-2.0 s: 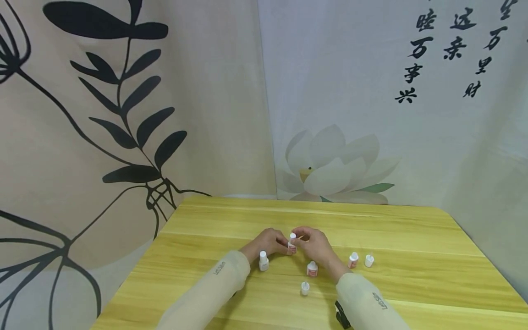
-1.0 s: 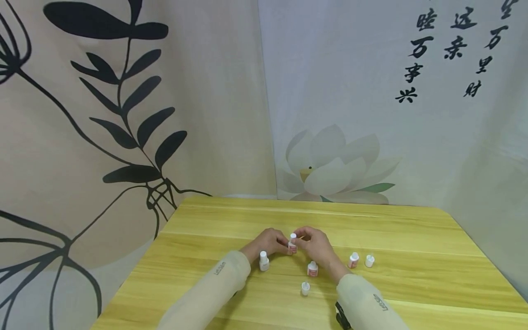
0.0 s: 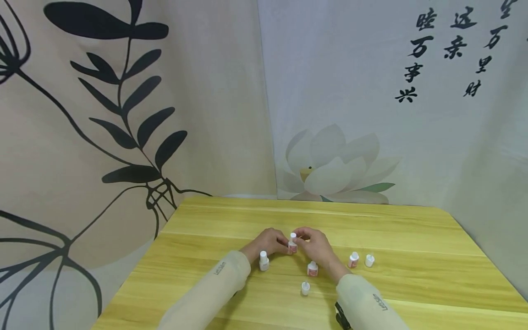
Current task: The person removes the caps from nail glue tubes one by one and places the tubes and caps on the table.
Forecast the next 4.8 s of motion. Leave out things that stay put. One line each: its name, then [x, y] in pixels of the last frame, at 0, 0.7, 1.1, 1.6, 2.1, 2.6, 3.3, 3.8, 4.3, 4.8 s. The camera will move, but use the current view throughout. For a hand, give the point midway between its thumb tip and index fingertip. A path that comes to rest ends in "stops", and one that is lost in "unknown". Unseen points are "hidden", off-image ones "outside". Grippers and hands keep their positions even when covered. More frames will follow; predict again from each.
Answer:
white nail glue cap with brush: [293, 237] [293, 238] [293, 237] [293, 238] [293, 237] [293, 236] [296, 233] [301, 232] [303, 232] [305, 232]
right hand: [288, 237] [287, 236] [287, 236] [287, 236] [287, 236] [287, 235] [290, 232] [294, 230] [297, 230] [298, 231]

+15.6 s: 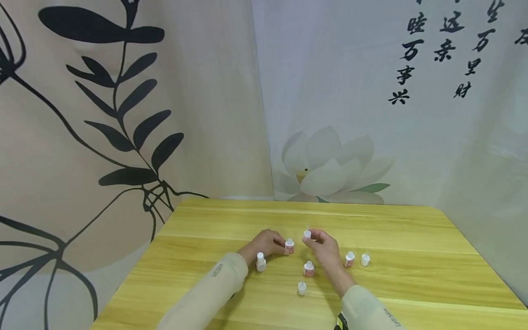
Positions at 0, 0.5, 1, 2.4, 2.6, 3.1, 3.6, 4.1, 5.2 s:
white nail glue cap with brush: [307, 235] [309, 238] [308, 241] [308, 247] stops
right hand: [300, 234] [302, 238] [301, 241] [302, 250] stops

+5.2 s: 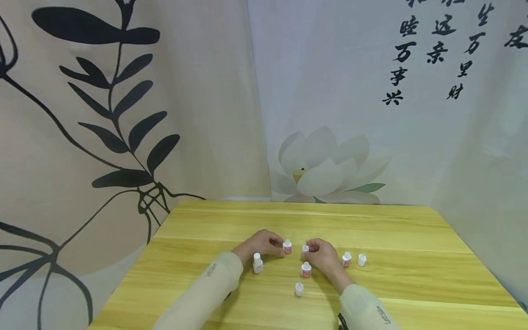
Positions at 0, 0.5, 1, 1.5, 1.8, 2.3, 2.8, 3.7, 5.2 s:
small nail glue bottle with white cap: [258, 263] [258, 263] [258, 263] [258, 263] [258, 263] [258, 263] [249, 251] stops
left hand: [280, 249] [274, 240] [260, 229] [249, 219] [246, 221] [246, 238] [246, 242] [249, 244] [249, 246]
right hand: [300, 249] [299, 243] [297, 229] [266, 226] [255, 237] [254, 255] [252, 250] [249, 253] [248, 256]

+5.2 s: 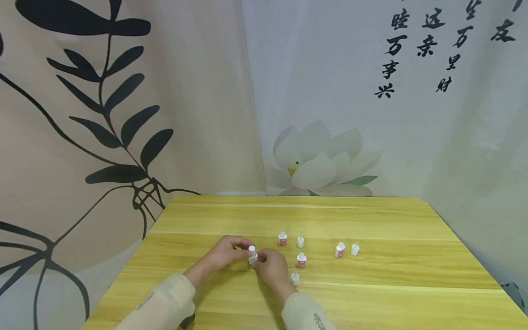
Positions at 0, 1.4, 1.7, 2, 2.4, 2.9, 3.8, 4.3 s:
small nail glue bottle with white cap: [253, 256] [251, 256] [251, 256] [251, 256] [250, 257] [251, 257] [247, 245] [246, 246]
right hand: [249, 261] [246, 260] [247, 261] [247, 261] [246, 262] [246, 261] [244, 250] [244, 250]

